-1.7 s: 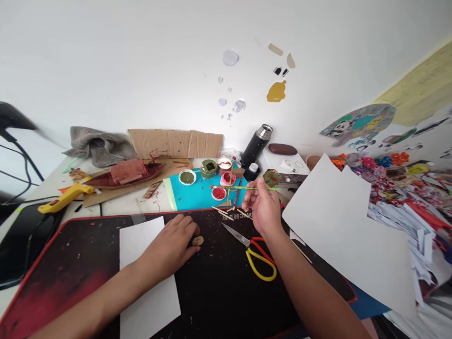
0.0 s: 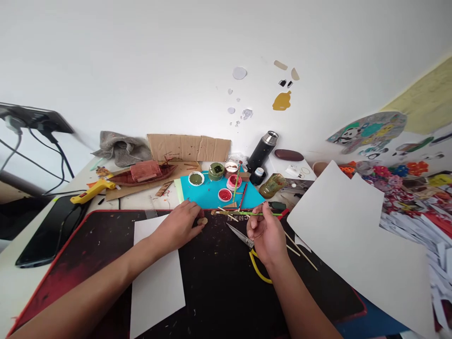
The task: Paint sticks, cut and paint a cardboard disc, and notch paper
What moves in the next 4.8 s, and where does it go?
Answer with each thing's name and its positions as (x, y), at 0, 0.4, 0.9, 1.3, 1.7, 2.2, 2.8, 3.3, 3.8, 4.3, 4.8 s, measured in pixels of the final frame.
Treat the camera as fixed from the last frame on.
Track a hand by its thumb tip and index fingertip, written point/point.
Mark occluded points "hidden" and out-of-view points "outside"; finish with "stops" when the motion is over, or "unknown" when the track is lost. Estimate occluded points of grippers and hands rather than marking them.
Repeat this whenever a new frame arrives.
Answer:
green-handled paintbrush: (246, 214) (244, 216) (234, 219) (232, 221) (233, 220) (234, 220) (231, 221) (233, 220) (233, 222) (236, 222) (237, 220)
right hand: (264, 200)/(255, 214) (260, 203)/(250, 217) (244, 206)/(236, 221) (241, 208)/(232, 222) (241, 209)/(232, 223) (242, 208)/(233, 222) (240, 210)/(230, 224) (241, 210)/(232, 224) (242, 211)/(233, 226) (245, 211)/(235, 225) (248, 211)/(238, 224)

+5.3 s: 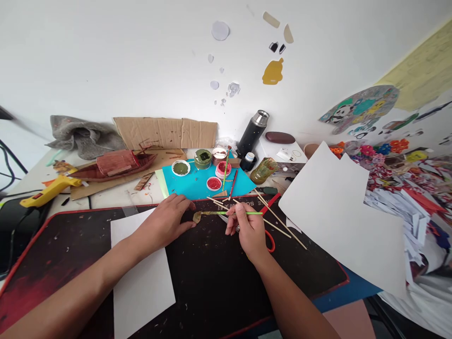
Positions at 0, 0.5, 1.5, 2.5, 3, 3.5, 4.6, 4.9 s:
green-handled paintbrush: (230, 213) (230, 214) (231, 218) (216, 150) (215, 152) (216, 152) (225, 151) (227, 153)
right hand: (239, 201)/(228, 215) (239, 203)/(228, 218) (240, 202)/(229, 219) (208, 143)/(208, 156) (207, 145)/(208, 158) (211, 142)/(211, 159) (226, 141)/(219, 154) (227, 143)/(221, 157)

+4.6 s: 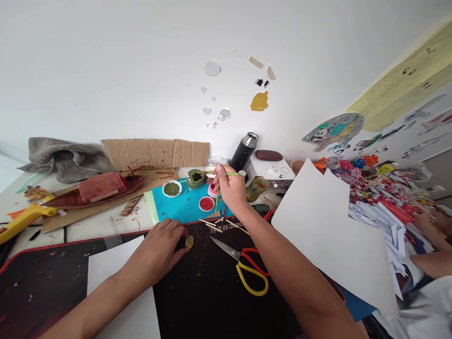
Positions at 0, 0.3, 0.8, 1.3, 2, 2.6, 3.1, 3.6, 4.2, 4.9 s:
green-handled paintbrush: (218, 173) (219, 175) (224, 178) (238, 213) (234, 237) (223, 240) (225, 241) (224, 240) (225, 241) (225, 245)
right hand: (218, 164)/(212, 175) (219, 166)/(213, 178) (231, 165)/(222, 179) (247, 200)/(236, 214) (244, 224)/(233, 238) (229, 228)/(219, 242) (231, 229)/(222, 244) (231, 230)/(222, 245) (232, 230)/(222, 245) (230, 235)/(221, 249)

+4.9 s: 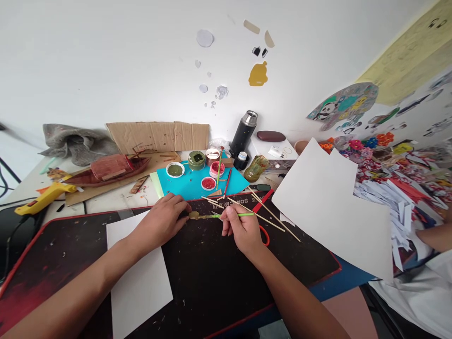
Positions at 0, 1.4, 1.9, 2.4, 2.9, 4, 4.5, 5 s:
left hand: (187, 215)/(189, 215) (190, 220)/(189, 220) (194, 219)/(199, 213) (195, 221)/(197, 214) (196, 220)/(196, 214) (193, 223)/(195, 214) (193, 218)/(195, 214) (193, 218)/(195, 214)
right hand: (228, 206)/(221, 220) (237, 203)/(228, 217) (238, 204)/(230, 219) (231, 206)/(224, 221) stops

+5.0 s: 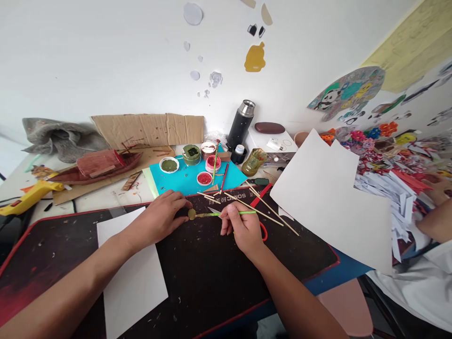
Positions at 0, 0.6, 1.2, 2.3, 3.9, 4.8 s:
green-handled paintbrush: (225, 214) (228, 213) (234, 211) (233, 213) (204, 142) (201, 143)
small cardboard disc: (191, 214) (192, 214) (190, 217) (188, 218) hidden (125, 202)
right hand: (229, 203)/(220, 218) (234, 202)/(224, 217) (243, 199)/(232, 214) (244, 200)/(233, 215) (197, 132)/(199, 148) (191, 140)/(194, 151)

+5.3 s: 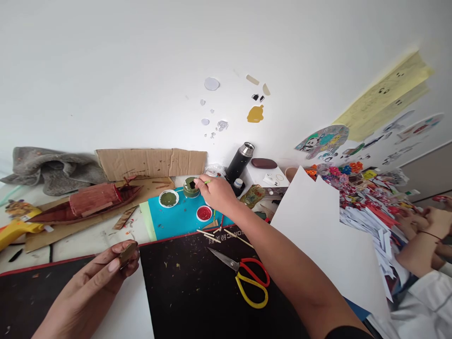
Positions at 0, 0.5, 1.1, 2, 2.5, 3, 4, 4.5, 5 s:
green-handled paintbrush: (203, 183) (205, 182) (206, 178) (205, 177) (203, 183) (207, 180) (217, 181) stops
small cardboard disc: (129, 252) (133, 252) (137, 248) (142, 242) (169, 220) (173, 214) hidden hidden hidden
left hand: (125, 255)/(130, 243) (129, 255)/(130, 244) (133, 251)/(134, 239) (139, 245)/(141, 235) (171, 220)/(170, 213) (175, 212)/(175, 208) (184, 190)/(190, 190) (182, 190)/(185, 191) (182, 189)/(184, 192)
right hand: (194, 179)/(196, 188) (197, 177)/(197, 186) (197, 174)/(197, 185) (197, 173)/(198, 184) (196, 177)/(195, 186) (198, 176)/(196, 185) (220, 168)/(214, 182) (224, 166)/(218, 180) (223, 171)/(217, 181)

